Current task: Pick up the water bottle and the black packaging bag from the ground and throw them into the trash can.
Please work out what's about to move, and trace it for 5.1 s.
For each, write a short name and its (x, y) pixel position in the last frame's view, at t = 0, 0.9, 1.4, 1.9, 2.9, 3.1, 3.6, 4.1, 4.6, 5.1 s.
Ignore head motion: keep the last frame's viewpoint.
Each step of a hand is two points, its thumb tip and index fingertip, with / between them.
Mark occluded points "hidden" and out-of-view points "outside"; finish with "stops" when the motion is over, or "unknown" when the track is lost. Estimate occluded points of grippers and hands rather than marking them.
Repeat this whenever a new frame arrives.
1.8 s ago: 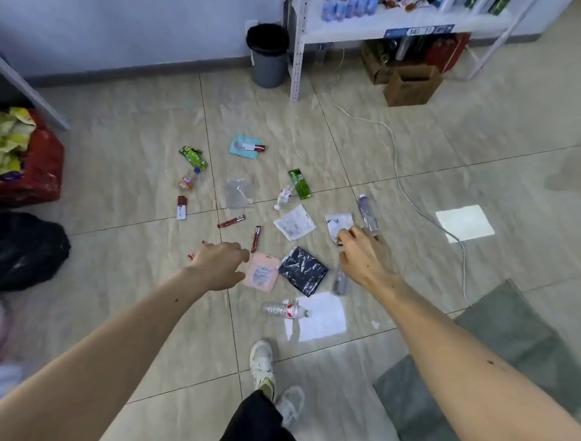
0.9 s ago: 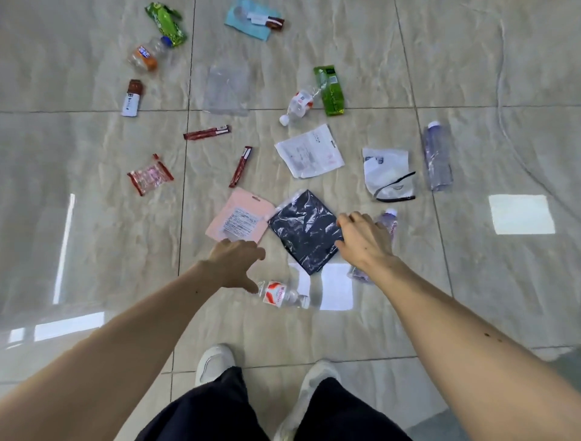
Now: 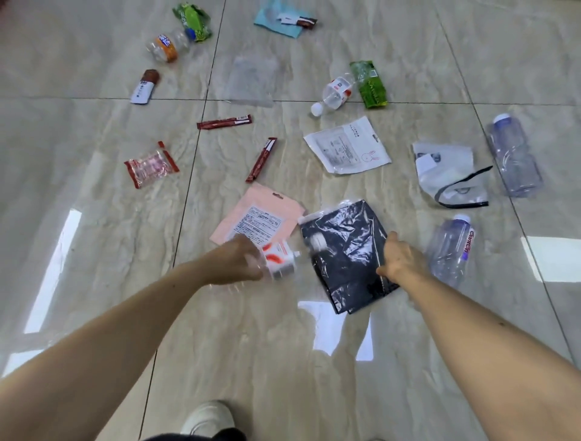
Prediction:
clear water bottle with red and white label: (271, 259) (235, 217) outside hidden hidden outside outside outside outside hidden
black plastic packaging bag: (349, 256) (348, 243) outside hidden outside outside outside outside outside hidden
pink flat packet: (258, 221) (241, 212) outside hidden outside outside outside outside outside outside
left hand: (259, 275)/(258, 274) (250, 246)/(221, 233) outside unknown
right hand: (379, 269)/(394, 243) (374, 242)/(379, 240) outside unknown

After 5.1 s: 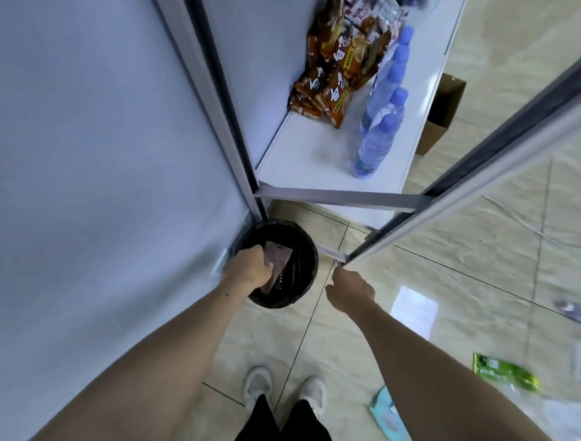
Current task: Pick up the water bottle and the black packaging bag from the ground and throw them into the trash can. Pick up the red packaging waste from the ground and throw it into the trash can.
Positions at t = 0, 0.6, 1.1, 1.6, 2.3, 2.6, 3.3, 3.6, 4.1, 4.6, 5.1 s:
left hand: (267, 259)/(260, 255) (408, 403)/(395, 384) outside outside outside outside outside outside outside outside outside
right hand: (335, 284)/(336, 279) outside outside unknown

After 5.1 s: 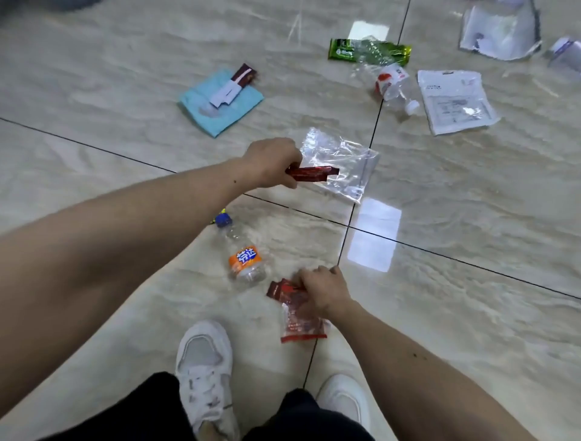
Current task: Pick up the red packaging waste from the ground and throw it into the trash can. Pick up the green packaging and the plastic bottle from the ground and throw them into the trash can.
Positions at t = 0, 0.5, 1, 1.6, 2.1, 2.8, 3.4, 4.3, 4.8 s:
dark red stick wrapper: (307, 176) (243, 149) hidden hidden hidden outside hidden hidden hidden
dark red stick wrapper: (315, 171) (250, 141) hidden hidden hidden outside hidden hidden hidden
clear snack wrapper with red edges: (302, 317) (318, 264) outside hidden hidden outside hidden hidden hidden
brown and white sachet: (285, 293) (314, 237) outside hidden outside outside outside stops
left hand: (297, 183)/(292, 169) (235, 160)/(228, 147) unknown
right hand: (297, 306)/(301, 283) (318, 246)/(331, 241) outside unknown

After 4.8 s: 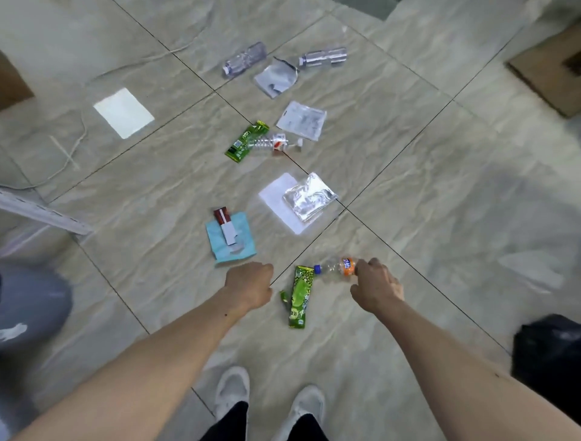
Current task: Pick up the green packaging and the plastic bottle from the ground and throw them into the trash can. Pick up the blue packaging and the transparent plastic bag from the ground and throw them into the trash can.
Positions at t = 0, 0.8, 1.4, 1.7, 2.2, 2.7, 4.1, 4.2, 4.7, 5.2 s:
green snack wrapper: (300, 296) (297, 298) (266, 289) (214, 287) outside outside outside outside hidden hidden
small bottle with orange label and blue cap: (340, 267) (331, 267) (317, 270) (292, 264) (113, 251) outside outside outside outside hidden
left hand: (267, 285)/(264, 275) (299, 302)/(292, 278) (255, 281)/(260, 277) (200, 280)/(203, 278) outside outside (120, 205)/(123, 185) (166, 199)/(163, 180) (250, 163)/(244, 155) (257, 215)/(245, 208)
right hand: (359, 285)/(358, 268) (339, 277)/(335, 260) (316, 287)/(321, 265) (292, 284)/(290, 255) outside outside (242, 187)/(228, 153) (287, 182)/(273, 151) (342, 145)/(330, 123) (313, 190)/(305, 173)

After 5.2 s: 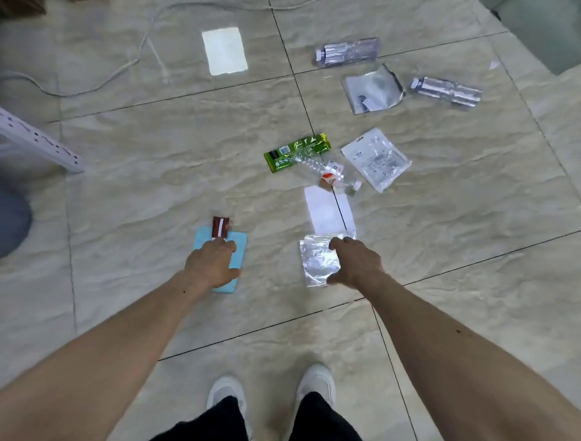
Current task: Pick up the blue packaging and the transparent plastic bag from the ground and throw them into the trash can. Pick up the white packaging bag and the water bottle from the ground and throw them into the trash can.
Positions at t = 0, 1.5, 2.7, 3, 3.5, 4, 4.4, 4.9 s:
light blue packet with brown and white sachet: (221, 257) (208, 265) outside outside outside outside outside hidden
transparent plastic bag: (323, 260) (289, 252) outside outside outside outside outside hidden
left hand: (239, 269)/(233, 248) (195, 252)/(185, 249) outside outside outside outside outside outside
right hand: (326, 279)/(331, 247) (285, 234)/(280, 240) outside outside outside outside (190, 11)/outside outside

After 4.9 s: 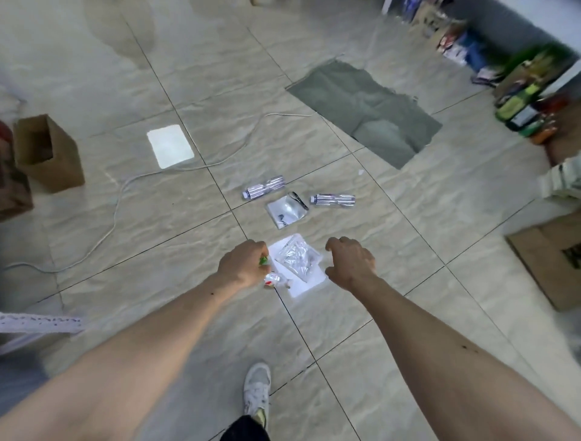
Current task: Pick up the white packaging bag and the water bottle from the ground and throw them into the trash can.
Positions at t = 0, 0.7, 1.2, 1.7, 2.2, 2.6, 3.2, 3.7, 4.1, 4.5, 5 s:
white packaging bag with black edge: (288, 210) (288, 210) (288, 210) (288, 210) (289, 210) (284, 214) (296, 249) (299, 247) (308, 252) (278, 311) outside
white printed flat packet: (298, 257) (298, 257) (298, 257) (298, 257) (298, 257) (298, 257) (298, 257) (318, 259) (338, 265) (321, 332) outside
tall clear purple-tinted water bottle: (333, 200) (333, 200) (333, 200) (333, 200) (330, 200) (325, 203) (324, 219) (328, 215) (337, 192) (311, 201) (189, 276)
left hand: (267, 266)/(264, 256) (349, 178)/(340, 174) (333, 177)/(323, 177) (303, 212)/(291, 212) (293, 220)/(276, 220) (285, 222)/(276, 225) (305, 261)/(291, 272) (305, 256)/(302, 261) (317, 262)/(317, 268) (286, 334)/(284, 349) outside
right hand: (335, 265)/(331, 247) (408, 165)/(399, 156) (364, 160)/(359, 154) (335, 198)/(329, 189) (318, 206)/(313, 196) (314, 211)/(310, 200) (315, 231)/(307, 221) (318, 225)/(310, 215) (327, 206)/(310, 195) (305, 227)/(277, 215) (169, 321)/(132, 301)

